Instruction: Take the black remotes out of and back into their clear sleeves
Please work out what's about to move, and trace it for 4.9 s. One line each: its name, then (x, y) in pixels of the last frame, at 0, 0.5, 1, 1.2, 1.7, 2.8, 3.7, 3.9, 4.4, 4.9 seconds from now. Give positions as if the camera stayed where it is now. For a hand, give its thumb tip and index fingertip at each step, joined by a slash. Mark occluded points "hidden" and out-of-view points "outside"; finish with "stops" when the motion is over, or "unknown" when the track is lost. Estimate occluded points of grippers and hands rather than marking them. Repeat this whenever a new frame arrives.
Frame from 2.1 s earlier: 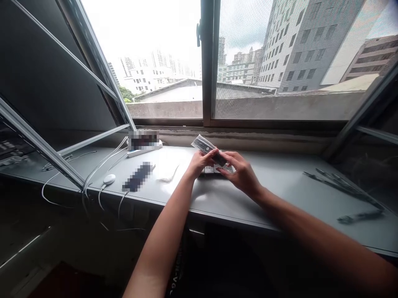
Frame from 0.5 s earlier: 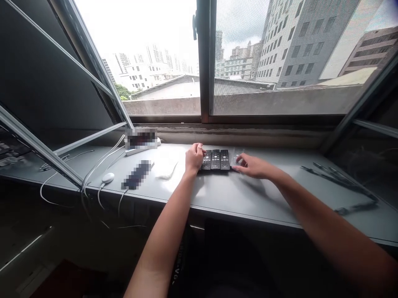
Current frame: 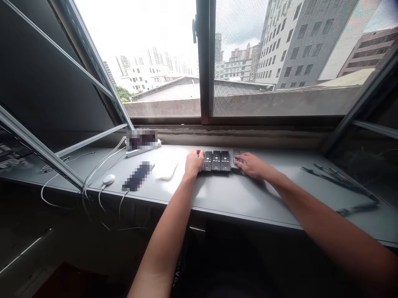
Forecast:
black remote: (226, 161) (226, 161) (225, 160) (225, 160) (228, 154) (224, 149) stops
left hand: (202, 151)/(203, 153) (203, 157)/(205, 156) (206, 156)/(210, 158) (206, 156)/(209, 159) (205, 156)/(207, 160) (222, 151)/(213, 136) (189, 155)/(184, 158) stops
right hand: (236, 161)/(234, 158) (235, 162)/(233, 162) (224, 175)/(220, 165) (225, 175)/(221, 166) (232, 157)/(227, 152) (221, 162)/(220, 151) (218, 168)/(219, 163) stops

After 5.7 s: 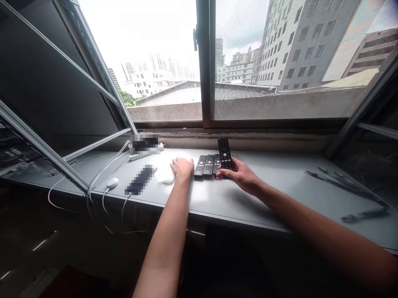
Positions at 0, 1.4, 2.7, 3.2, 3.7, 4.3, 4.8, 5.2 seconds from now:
black remote: (225, 155) (224, 159) (219, 168) (218, 167) (222, 165) (220, 167) stops
clear plastic sleeve: hidden (200, 143) (203, 158) (198, 154) (201, 149) (208, 153) (204, 153) (204, 153)
left hand: (192, 159)/(185, 162) (194, 143)/(190, 137) (176, 144)/(187, 141) (209, 148)/(213, 146) (204, 145)/(204, 144) (214, 148)/(214, 150) (204, 145)/(213, 144) (194, 145)/(201, 142)
right hand: (220, 171)/(222, 165) (220, 170)/(217, 167) (231, 170)/(216, 160) (230, 171)/(216, 158) (230, 170)/(219, 152) (229, 172)/(216, 159) (228, 173)/(216, 163) (227, 175)/(215, 160)

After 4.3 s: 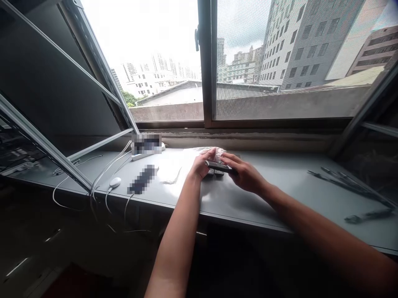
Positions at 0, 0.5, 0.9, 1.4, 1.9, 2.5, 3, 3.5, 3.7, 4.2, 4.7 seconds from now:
left hand: (216, 148)/(216, 150) (206, 145)/(214, 144) (195, 145)/(202, 142) (205, 144)/(208, 143) (204, 143)/(206, 143) (208, 144)/(209, 141) (213, 145)/(213, 142) (203, 145)/(201, 143) (203, 145)/(201, 142) (207, 145)/(206, 143) (211, 146)/(211, 144)
right hand: (230, 172)/(218, 159) (230, 173)/(218, 163) (229, 174)/(216, 160) (228, 176)/(214, 163) (228, 176)/(217, 155) (227, 175)/(217, 155) (227, 175)/(216, 156) (227, 177)/(214, 162) (227, 177)/(215, 160) (226, 175)/(219, 171) (227, 176)/(216, 163)

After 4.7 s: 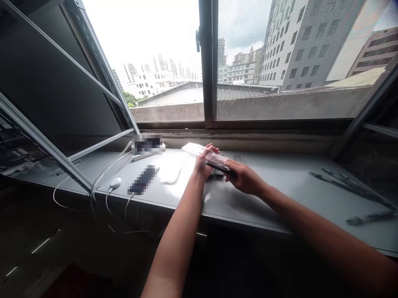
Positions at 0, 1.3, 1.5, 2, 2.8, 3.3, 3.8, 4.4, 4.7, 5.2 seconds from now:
black remote: (221, 168) (238, 159) (239, 156) (240, 158) (239, 158) (241, 159) (241, 156) (240, 155) (238, 160) (235, 156)
left hand: (212, 147)/(211, 145) (198, 146)/(198, 146) stops
right hand: (228, 176)/(217, 163) (238, 155)/(234, 154) (243, 153)/(234, 152) (242, 153)/(235, 153) (242, 154)/(235, 152) (240, 154)/(236, 153) (242, 152)/(236, 152) (241, 153)/(234, 151) (237, 158)/(235, 154) (230, 162)/(231, 156)

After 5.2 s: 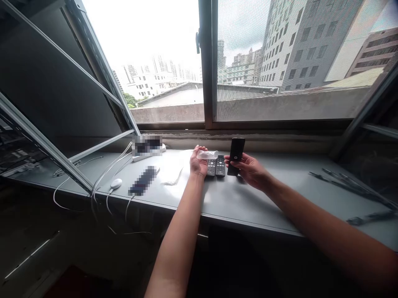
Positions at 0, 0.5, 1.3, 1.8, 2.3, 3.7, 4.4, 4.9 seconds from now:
right hand: (231, 163)/(231, 156) (228, 167)/(229, 162) (245, 150)/(236, 151) (245, 152)/(237, 152) (242, 150)/(236, 155) (229, 165)/(229, 159) (242, 151)/(232, 155) (243, 150)/(236, 153)

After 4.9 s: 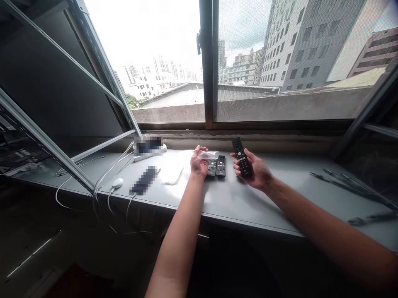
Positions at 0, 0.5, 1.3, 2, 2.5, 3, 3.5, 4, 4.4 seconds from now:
black remote: (242, 157) (239, 164) (235, 157) (236, 160) (235, 158) (226, 161) stops
clear plastic sleeve: (208, 155) (207, 155) (207, 155) (207, 155) (207, 155) (203, 155) (201, 155) (198, 146) (198, 145)
left hand: (200, 147)/(199, 147) (199, 147)/(199, 147) (199, 147)/(199, 146) (199, 147)/(199, 147) (199, 147)/(199, 147) (192, 147)/(193, 149) (185, 149)/(191, 149) (212, 146)/(213, 144) (213, 147)/(213, 144)
right hand: (243, 151)/(236, 153) (241, 154)/(234, 155) (233, 161)/(235, 154) (231, 163)/(229, 156) (235, 154)/(233, 156) (228, 165)/(227, 159) (233, 161)/(231, 160) (230, 161)/(229, 158) (228, 163)/(228, 161)

